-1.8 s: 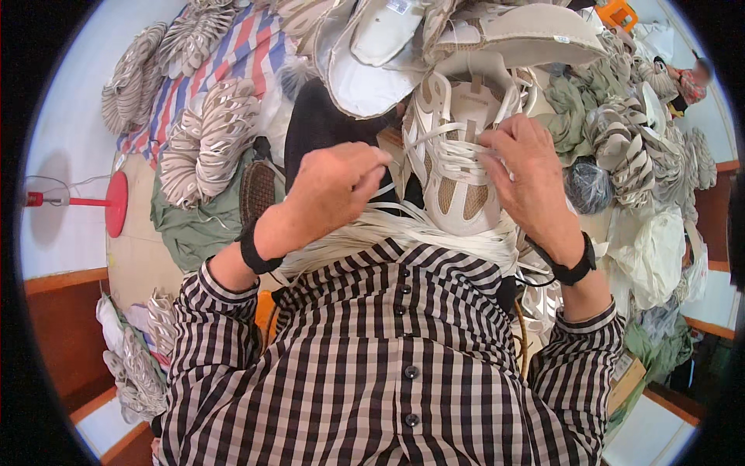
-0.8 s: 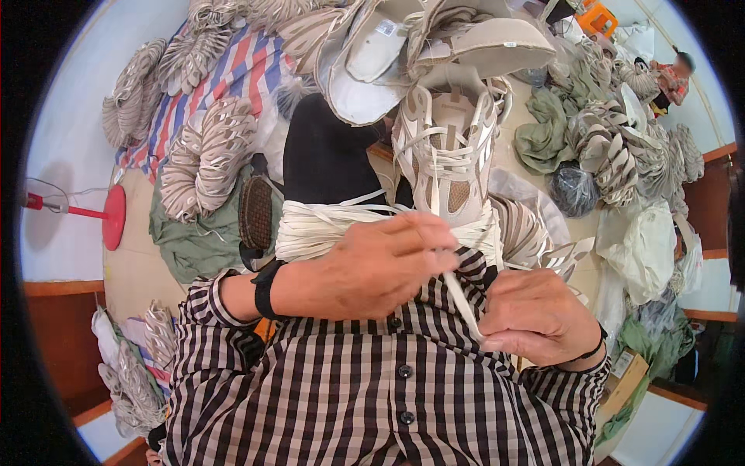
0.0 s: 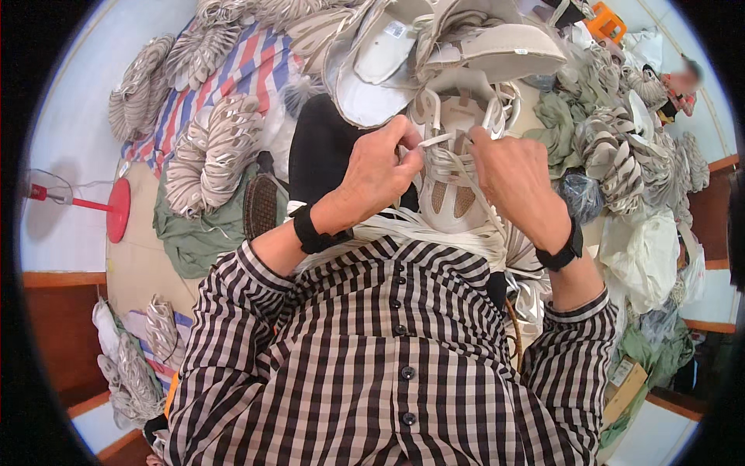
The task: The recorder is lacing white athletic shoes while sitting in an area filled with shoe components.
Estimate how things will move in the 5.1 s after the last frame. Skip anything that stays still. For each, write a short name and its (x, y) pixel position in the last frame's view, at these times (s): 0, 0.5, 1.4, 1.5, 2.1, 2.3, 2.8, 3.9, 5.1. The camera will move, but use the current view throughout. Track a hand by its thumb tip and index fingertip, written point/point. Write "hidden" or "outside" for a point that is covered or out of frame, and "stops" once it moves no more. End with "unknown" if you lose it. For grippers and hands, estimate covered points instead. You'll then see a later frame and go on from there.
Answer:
flat white shoelace: (448, 151) (443, 142) (485, 236) (485, 236) (473, 297) (459, 281) (421, 178) (410, 152) (439, 149)
left hand: (415, 149)/(412, 142) (396, 143)/(403, 126) (445, 197)/(461, 185) (450, 197)/(466, 186) (406, 322)/(415, 308) (352, 289)/(348, 290) (260, 159)/(269, 162) (319, 191)/(327, 173) (274, 162)/(273, 149)
right hand: (484, 154)/(486, 154) (476, 159)/(469, 163) (489, 340)/(490, 323) (491, 339)/(492, 322) (576, 280)/(564, 291) (571, 269)/(561, 285) (590, 227)/(574, 240) (479, 188)/(484, 183) (591, 185)/(589, 181)

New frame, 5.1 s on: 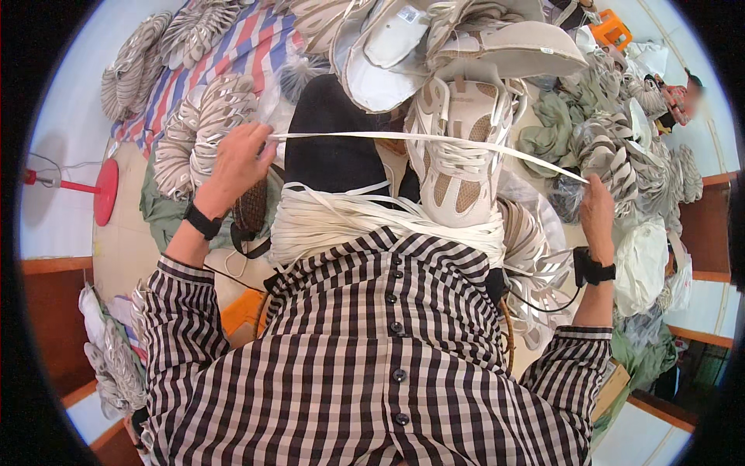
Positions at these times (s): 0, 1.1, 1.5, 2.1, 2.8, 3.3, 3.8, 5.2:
flat white shoelace: (442, 140) (452, 142) (446, 144) (445, 143) (457, 153) (460, 154) (463, 155) (440, 146)
left hand: (269, 143)/(268, 130) (180, 185)/(179, 187) (181, 194)/(182, 194) (245, 177)/(249, 170) (423, 132)/(427, 130) (428, 138)/(428, 132) (437, 138)/(445, 127) (432, 127)/(437, 123)
right hand: (590, 187)/(588, 183) (622, 286)/(623, 281) (550, 185)/(547, 177) (507, 146)/(510, 143) (504, 146)/(507, 141) (502, 143)/(506, 143) (503, 143)/(507, 144) (513, 151)/(502, 133)

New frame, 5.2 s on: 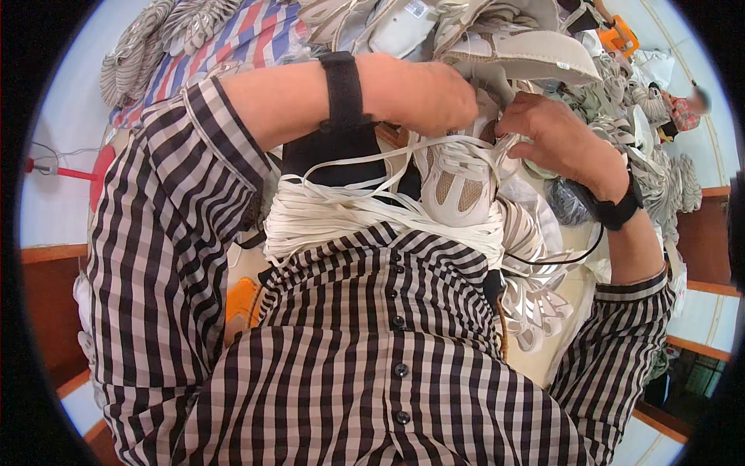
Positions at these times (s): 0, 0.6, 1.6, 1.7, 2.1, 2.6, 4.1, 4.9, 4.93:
flat white shoelace: (442, 142) (462, 153) (477, 147) (454, 158) (432, 161) (486, 181) (460, 145) (419, 130) (418, 129)
left hand: (436, 123)/(440, 118) (447, 132)/(442, 123) (505, 232)/(524, 227) (533, 254)/(556, 250) (473, 278)/(488, 270) (567, 388)/(585, 384) (379, 145)/(370, 147) (243, 128)/(241, 133) (245, 126)/(243, 130)
right hand: (517, 152)/(507, 132) (493, 136)/(499, 132) (352, 184)/(346, 169) (248, 256)/(242, 244) (321, 58)/(327, 57) (496, 189)/(498, 173) (525, 144)/(516, 150) (487, 148)/(491, 147) (487, 148)/(491, 147)

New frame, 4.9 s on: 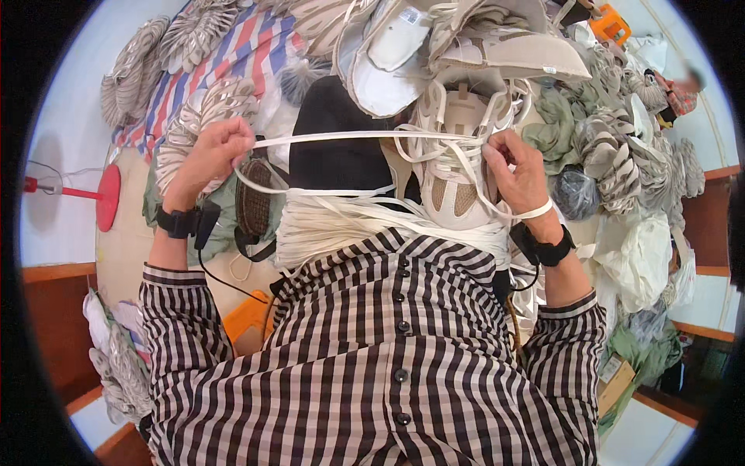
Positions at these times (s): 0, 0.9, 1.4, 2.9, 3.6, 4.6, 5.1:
white and beige sneaker upper: (462, 150) (475, 147) (469, 149) (474, 149) stops
flat white shoelace: (419, 135) (479, 140) (470, 145) (501, 135) (503, 136) (456, 160) (474, 231)
left hand: (250, 141)/(248, 145) (460, 135)/(456, 128) (430, 94)/(441, 83) (457, 140)/(459, 131) (445, 134)/(456, 114) (377, 207)/(384, 204) (289, 236)/(298, 221)
right hand: (488, 150)/(491, 148) (513, 124)/(513, 117) (525, 128)/(527, 114) (668, 163)/(656, 148) (682, 176)/(674, 165) (506, 156)/(498, 131) (629, 239)/(609, 233)

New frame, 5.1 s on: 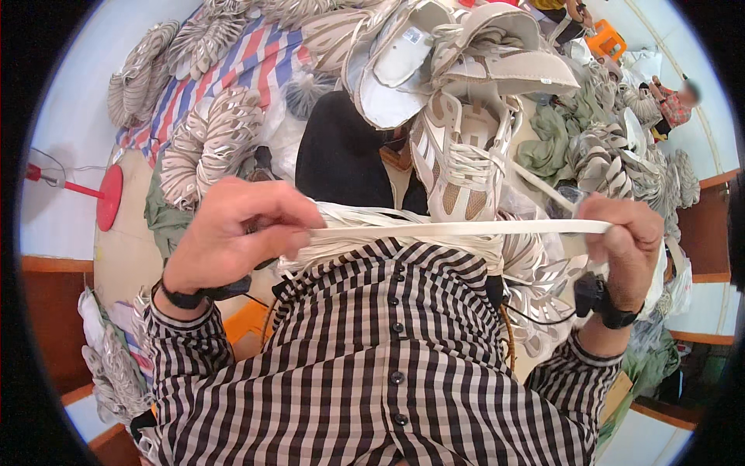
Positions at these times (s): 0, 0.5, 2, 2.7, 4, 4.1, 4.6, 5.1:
white and beige sneaker upper: (467, 157) (467, 157) (460, 159) (459, 161) (459, 171) (459, 170) (463, 172) (460, 161)
flat white shoelace: (466, 228) (474, 213) (465, 165) (464, 163) (456, 167) (457, 168) (460, 174) (402, 142)
left hand: (299, 234)/(308, 221) (412, 211)/(412, 210) (478, 116)/(476, 110) (481, 120)/(479, 115) (450, 134)/(457, 121) (450, 134)/(456, 122) (450, 139)/(458, 134) (200, 195)/(194, 193)
right hand: (610, 233)/(591, 231) (570, 195)/(566, 185) (491, 144)/(491, 137) (488, 149)/(485, 143) (482, 144)/(480, 134) (481, 144)/(479, 133) (478, 141)/(483, 135) (494, 122)/(479, 129)

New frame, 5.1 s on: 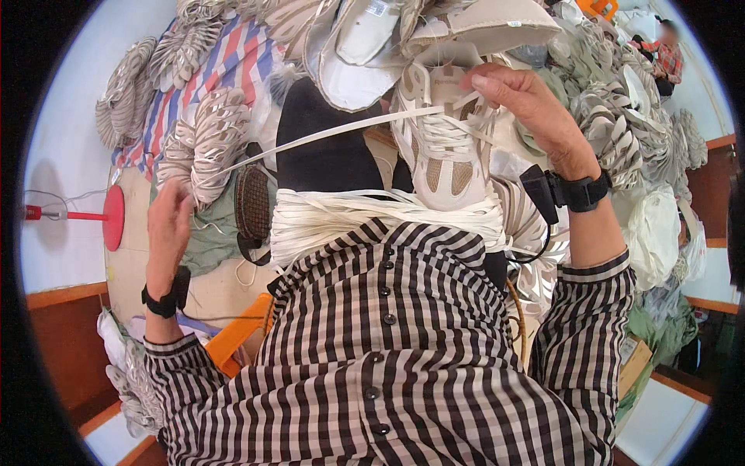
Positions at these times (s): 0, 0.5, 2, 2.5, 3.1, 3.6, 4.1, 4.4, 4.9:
flat white shoelace: (390, 118) (387, 126) (444, 126) (560, 124) (508, 185) (419, 124) (419, 124) (415, 125) (448, 135)
left hand: (191, 195)/(186, 194) (168, 224)/(166, 227) (392, 159)/(396, 148) (485, 123)/(509, 101) (346, 192)/(352, 192) (332, 177)/(352, 142) (426, 201)/(435, 200) (431, 195)/(430, 199) (427, 106)/(430, 112)
right hand: (479, 85)/(465, 95) (472, 98)/(472, 94) (483, 125)/(485, 118) unknown

